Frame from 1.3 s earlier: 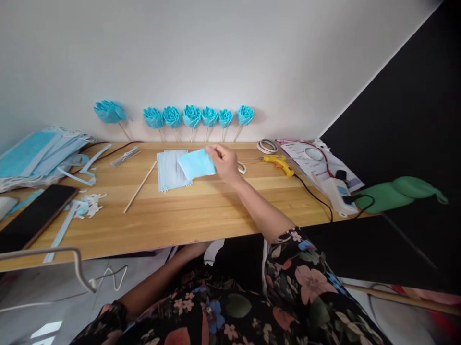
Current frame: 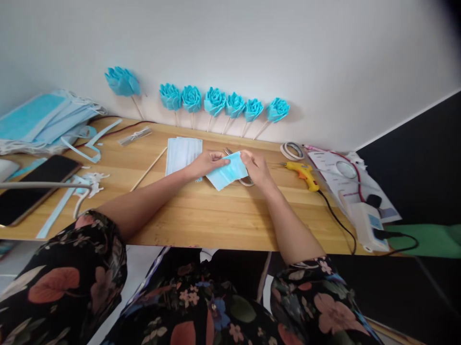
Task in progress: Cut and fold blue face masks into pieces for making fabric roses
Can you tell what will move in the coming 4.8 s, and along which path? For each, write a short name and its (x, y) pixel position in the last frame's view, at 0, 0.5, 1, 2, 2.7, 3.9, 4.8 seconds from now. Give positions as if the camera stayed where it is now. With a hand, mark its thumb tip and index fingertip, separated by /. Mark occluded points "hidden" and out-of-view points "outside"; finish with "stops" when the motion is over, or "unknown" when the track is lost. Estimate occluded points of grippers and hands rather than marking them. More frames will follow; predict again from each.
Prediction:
single blue and white mask piece: (228, 171) (233, 160) (229, 208) (229, 206) (225, 198) stops
thin white tape roll: (292, 150) (292, 150) (291, 151) (259, 146) (250, 164) (247, 160) (245, 163)
left hand: (235, 162)/(225, 166) (230, 153)/(221, 158) (232, 195)/(227, 197) (232, 197)/(227, 197) (239, 164)/(237, 173) (234, 164)/(238, 170) (228, 167)/(227, 175)
right hand: (240, 153)/(234, 162) (252, 144)/(254, 161) (290, 153)/(290, 155) (266, 147)/(263, 149) (263, 156)/(252, 158) (258, 159)/(251, 161) (265, 159)/(252, 164)

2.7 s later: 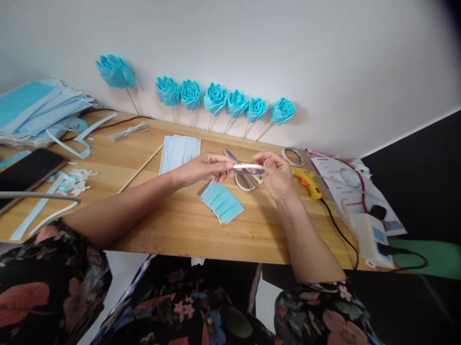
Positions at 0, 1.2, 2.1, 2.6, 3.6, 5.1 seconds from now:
thin white tape roll: (249, 169) (246, 165) (243, 169) (242, 171) (241, 172) (241, 176)
left hand: (237, 169)/(235, 177) (232, 168)/(235, 174) (225, 171)/(224, 179) (231, 175)/(231, 177) (231, 175)/(234, 176) (229, 175)/(226, 180)
right hand: (263, 161)/(252, 162) (258, 164)/(251, 165) (266, 165)/(252, 169) (250, 168)/(241, 172) (247, 172)/(239, 175) (260, 166)/(251, 175)

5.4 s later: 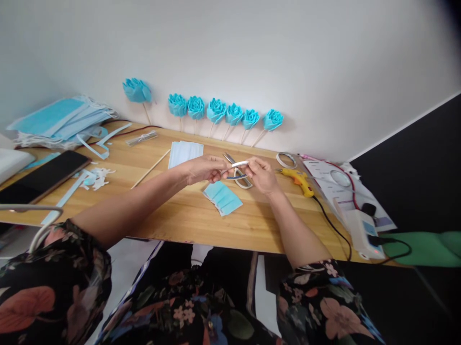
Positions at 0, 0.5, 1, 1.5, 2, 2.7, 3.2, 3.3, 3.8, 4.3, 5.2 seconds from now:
thin white tape roll: (240, 170) (229, 160) (228, 167) (227, 169) (229, 167) (228, 168) (226, 168) (226, 168) (228, 168) (225, 170) (252, 159)
left hand: (232, 168)/(230, 174) (219, 158)/(218, 169) (221, 164)/(220, 175) (223, 167)/(218, 177) (223, 167)/(225, 174) (225, 165)/(220, 178) (223, 159)/(217, 178) (223, 158)/(217, 177) (222, 165)/(225, 174) (225, 166)/(219, 179) (202, 138)/(210, 137)
right hand: (250, 161)/(242, 169) (248, 156)/(239, 163) (247, 161)/(239, 173) (248, 162)/(240, 174) (252, 161)/(249, 177) (251, 163)/(245, 179) (250, 163)/(246, 180) (250, 163)/(246, 179) (250, 164)/(242, 176) (247, 168)/(241, 181) (250, 162)/(248, 163)

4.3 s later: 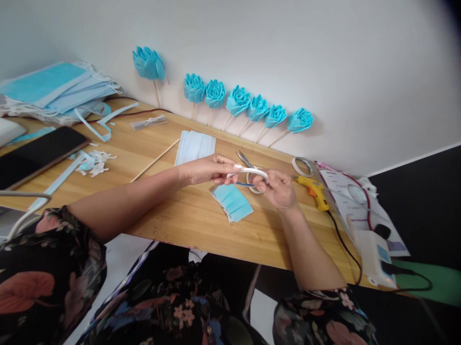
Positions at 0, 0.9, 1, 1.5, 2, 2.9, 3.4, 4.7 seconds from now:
single blue and white mask piece: (233, 202) (233, 202) (233, 202) (233, 202) (233, 202) (236, 172) (233, 171) (248, 157)
thin white tape roll: (249, 177) (269, 161) (269, 162) (266, 158) stops
white-handled scissors: (252, 172) (252, 172) (252, 172) (252, 172) (255, 176) (270, 200) stops
left hand: (245, 170)/(235, 183) (220, 131)/(227, 131) (221, 132)/(227, 133) (220, 135)/(226, 138) (221, 134)/(227, 142) (231, 135)/(237, 134) (236, 165)/(237, 167) (232, 155)/(224, 160)
right hand: (270, 175)/(258, 188) (266, 164)/(262, 165) (265, 166)/(261, 165) (270, 166)/(265, 159) (253, 178)/(252, 170) (243, 161)/(250, 162) (241, 160)/(246, 142) (267, 146)/(264, 157)

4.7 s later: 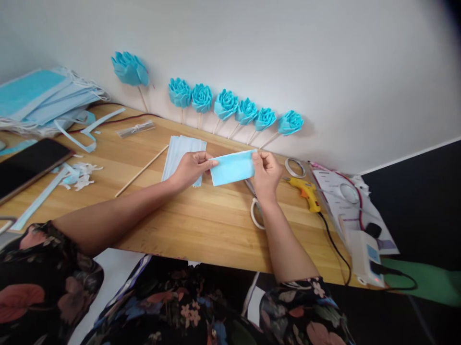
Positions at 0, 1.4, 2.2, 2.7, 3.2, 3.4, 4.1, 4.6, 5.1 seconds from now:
single blue and white mask piece: (233, 168) (224, 149) (249, 167) (221, 166) (211, 166) (210, 163) (238, 151) (252, 156) (213, 164)
left hand: (220, 162)/(212, 167) (212, 147)/(206, 154) (227, 171)/(228, 185) (219, 156)/(215, 161) (212, 146)/(208, 155) (205, 140)/(203, 151) (213, 145)/(208, 158) (192, 125)/(201, 139) (203, 149)/(199, 160)
right hand: (255, 152)/(253, 162) (251, 156)/(237, 152) (260, 147)/(253, 161) (226, 162)/(230, 155) (227, 172)/(237, 150) (212, 190)/(232, 151) (249, 150)/(248, 153) (252, 142)/(249, 155) (227, 153)/(227, 164)

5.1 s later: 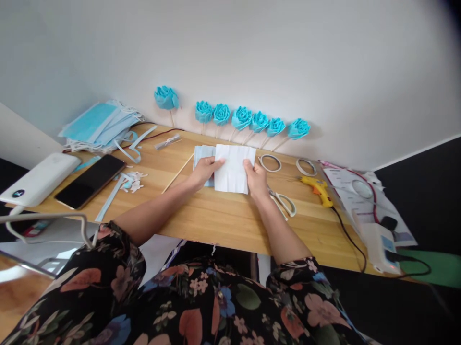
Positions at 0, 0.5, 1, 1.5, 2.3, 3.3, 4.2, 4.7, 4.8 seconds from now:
single blue and white mask piece: (234, 169) (269, 161) (220, 183) (216, 186) (235, 169) (248, 162) (236, 172) stops
stack of cut mask pieces: (205, 164) (205, 164) (205, 164) (210, 165) (220, 168) (221, 166) (222, 170) (223, 173) (224, 174)
left hand: (226, 157)/(222, 165) (198, 142)/(200, 146) (195, 141)/(194, 136) unknown
right hand: (246, 159)/(245, 168) (273, 153)/(262, 157) (219, 173)/(219, 179) (215, 177)/(215, 182) (242, 164)/(244, 154) (261, 156)/(261, 156) (246, 163)/(245, 160) (244, 161)/(246, 164) (245, 161)/(247, 166)

